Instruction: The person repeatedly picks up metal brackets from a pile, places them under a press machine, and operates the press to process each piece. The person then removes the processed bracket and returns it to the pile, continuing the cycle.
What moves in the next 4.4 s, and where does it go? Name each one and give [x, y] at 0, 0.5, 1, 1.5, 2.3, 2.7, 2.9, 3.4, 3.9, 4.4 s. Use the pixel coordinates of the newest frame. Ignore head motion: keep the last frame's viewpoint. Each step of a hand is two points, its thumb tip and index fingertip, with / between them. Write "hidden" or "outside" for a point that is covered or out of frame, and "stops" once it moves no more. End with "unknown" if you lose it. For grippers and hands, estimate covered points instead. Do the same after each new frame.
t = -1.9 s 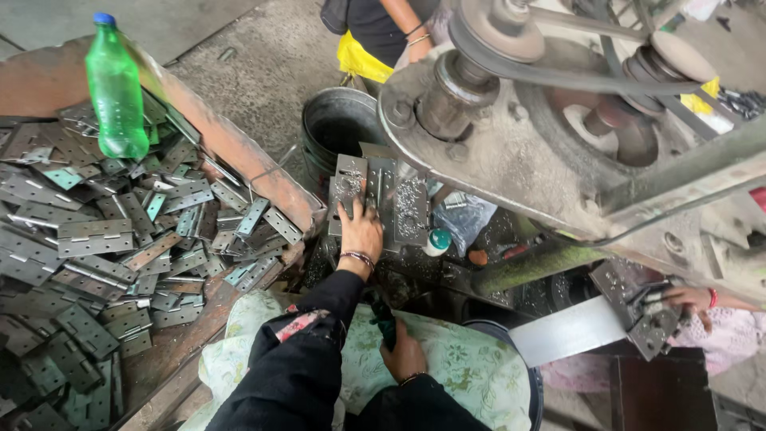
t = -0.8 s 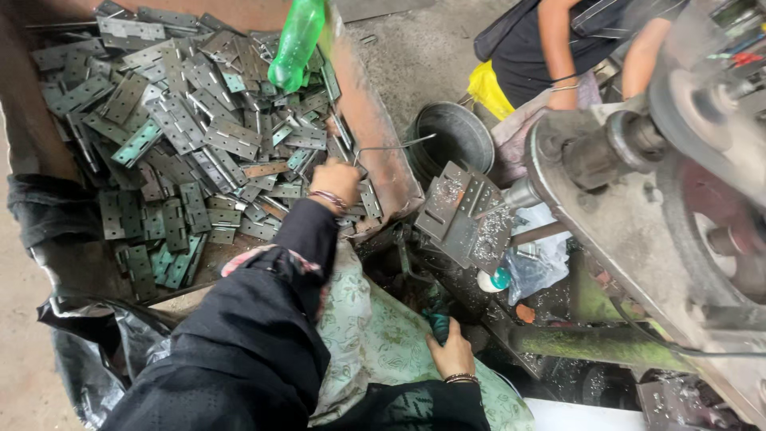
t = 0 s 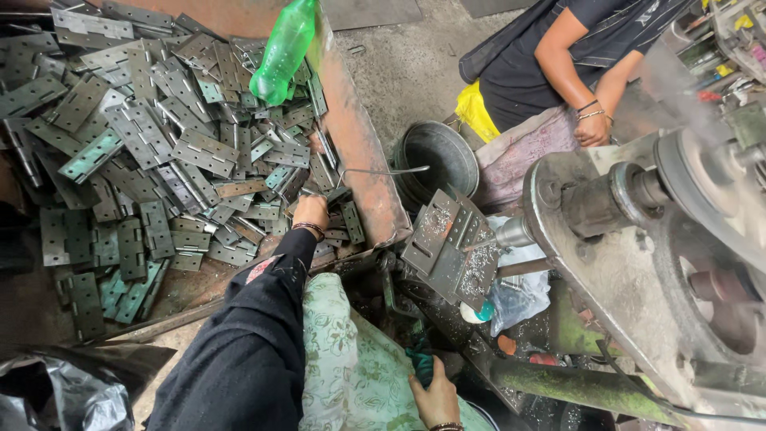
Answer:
steel hinge bracket: [321, 195] [290, 219] [427, 243] [458, 245] [462, 225] [464, 228] [459, 228] [464, 224] [465, 224] [459, 231]
press lever with dark green grip: [421, 364] [430, 377] [444, 385] [451, 381] [430, 367] [429, 370] [428, 371] [435, 370] [419, 368] [416, 365]
left hand: [320, 208]/[322, 205] [289, 229]/[284, 214] [409, 244]/[406, 226] [428, 293]/[445, 273] [440, 279]/[443, 262] [436, 272]/[430, 263] [439, 267]/[433, 259] [439, 272]/[433, 263] [443, 278]/[442, 260] [443, 267]/[438, 252]
right hand: [411, 376]/[435, 354] [410, 378]/[431, 356] [406, 370]/[433, 350] [408, 370]/[433, 349] [394, 373]/[420, 352] [397, 373]/[422, 351] [394, 376]/[420, 354] [403, 375]/[427, 353] [392, 374]/[416, 355] [390, 372]/[416, 354]

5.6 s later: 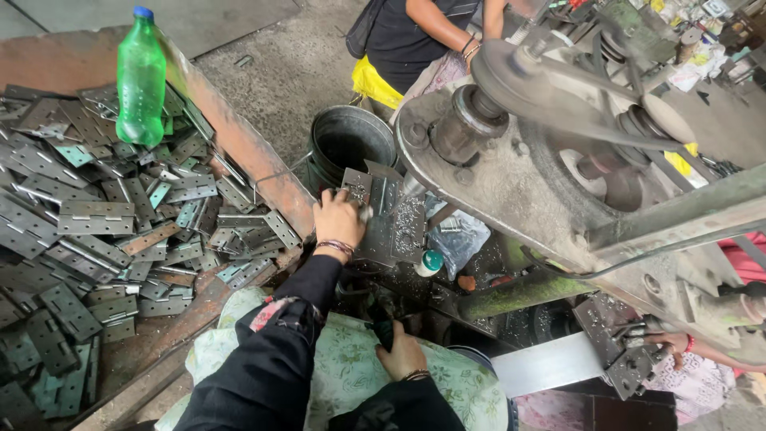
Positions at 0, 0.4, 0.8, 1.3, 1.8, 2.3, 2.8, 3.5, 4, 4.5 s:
steel hinge bracket: [361, 207] [378, 199] [375, 226] [374, 241] [402, 241] [377, 248] [378, 218] [380, 208] stops
left hand: [368, 214]/[352, 203] [378, 222]/[374, 210] [377, 257]/[370, 248] [375, 263]/[377, 251] [389, 231]/[390, 223] [372, 257]/[365, 234] [377, 249]/[373, 241] [376, 237]/[373, 229] stops
right hand: [379, 348]/[397, 319] [382, 342]/[401, 312] [382, 340]/[400, 312] [381, 338]/[399, 311] [420, 260]/[427, 252] [384, 271]/[386, 250] [377, 354]/[393, 324] stops

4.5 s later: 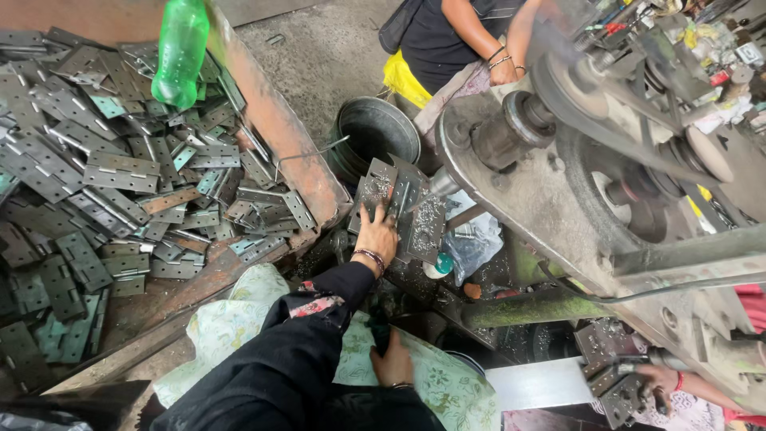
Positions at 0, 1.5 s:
steel hinge bracket: [402, 201] [166, 116]
left hand: [394, 236]/[390, 224] [195, 145]/[170, 113]

